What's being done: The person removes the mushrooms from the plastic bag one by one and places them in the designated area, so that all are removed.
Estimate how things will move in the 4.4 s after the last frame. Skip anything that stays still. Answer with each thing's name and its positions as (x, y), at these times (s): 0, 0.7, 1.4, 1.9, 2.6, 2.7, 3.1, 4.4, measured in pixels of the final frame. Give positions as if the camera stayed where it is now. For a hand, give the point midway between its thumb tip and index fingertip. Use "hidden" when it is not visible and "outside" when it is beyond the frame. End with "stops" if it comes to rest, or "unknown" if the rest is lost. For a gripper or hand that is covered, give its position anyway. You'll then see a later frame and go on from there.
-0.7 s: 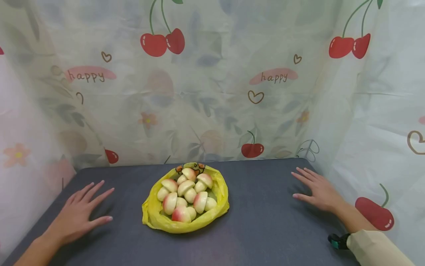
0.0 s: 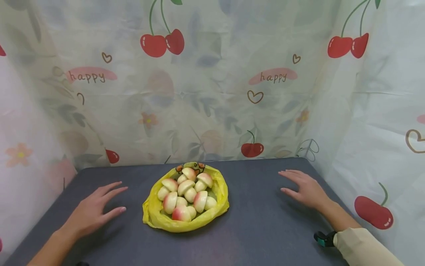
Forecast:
cream mushroom with pink cap: (204, 202) (204, 202) (204, 202) (204, 202) (204, 202) (204, 202) (203, 201) (207, 186)
left hand: (132, 196) (148, 188) (156, 185) (158, 185) (158, 191) stops
right hand: (278, 180) (261, 180) (240, 177) (223, 177) (204, 180) (201, 183) (199, 193) (208, 182)

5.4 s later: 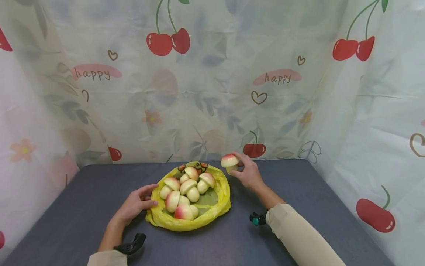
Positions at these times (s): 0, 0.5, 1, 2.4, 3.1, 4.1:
right hand: (230, 161) (234, 161) (237, 162) (233, 161) (218, 151) (201, 165)

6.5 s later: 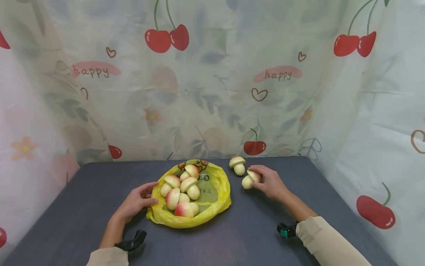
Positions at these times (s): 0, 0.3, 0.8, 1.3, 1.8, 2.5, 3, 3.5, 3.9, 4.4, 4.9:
cream mushroom with pink cap: (251, 179) (257, 177) (255, 167) stops
right hand: (248, 175) (253, 172) (253, 164) (252, 161) (252, 156) (228, 148) (208, 157) (195, 168) (192, 174) (190, 182) (190, 184)

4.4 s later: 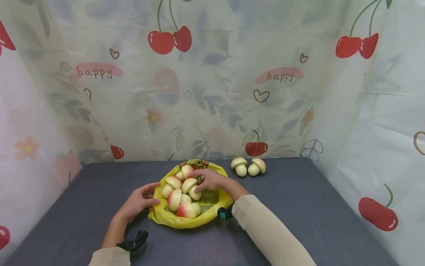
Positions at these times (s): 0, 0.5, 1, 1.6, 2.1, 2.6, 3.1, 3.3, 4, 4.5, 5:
cream mushroom with pink cap: (191, 188) (192, 188) (198, 184) (212, 169) (230, 155) (251, 147) (268, 149) (272, 152) (274, 163) stops
right hand: (192, 182) (192, 185) (198, 181) (212, 166) (230, 154) (250, 146) (266, 147) (270, 149) (273, 159) stops

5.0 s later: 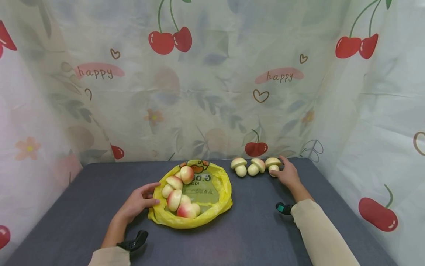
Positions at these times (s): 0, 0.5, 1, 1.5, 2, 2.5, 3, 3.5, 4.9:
cream mushroom with pink cap: (186, 174) (186, 174) (186, 174) (186, 174) (186, 174) (186, 174) (186, 174) (185, 174) (199, 184)
right hand: (273, 162) (274, 164) (273, 163) (263, 153) (241, 147) (218, 147) (200, 159) (184, 169) (195, 181)

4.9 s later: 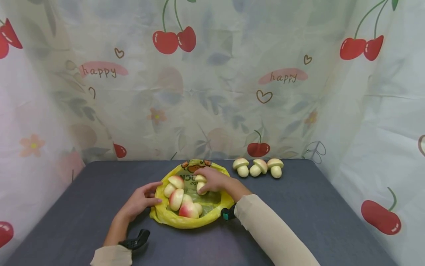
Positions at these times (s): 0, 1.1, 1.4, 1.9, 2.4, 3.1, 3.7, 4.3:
cream mushroom with pink cap: (201, 184) (222, 168) (234, 163) (259, 157) (281, 156) (295, 164) (293, 168) (290, 167)
right hand: (197, 181) (217, 166) (229, 161) (253, 155) (275, 154) (289, 160) (290, 165) (287, 164)

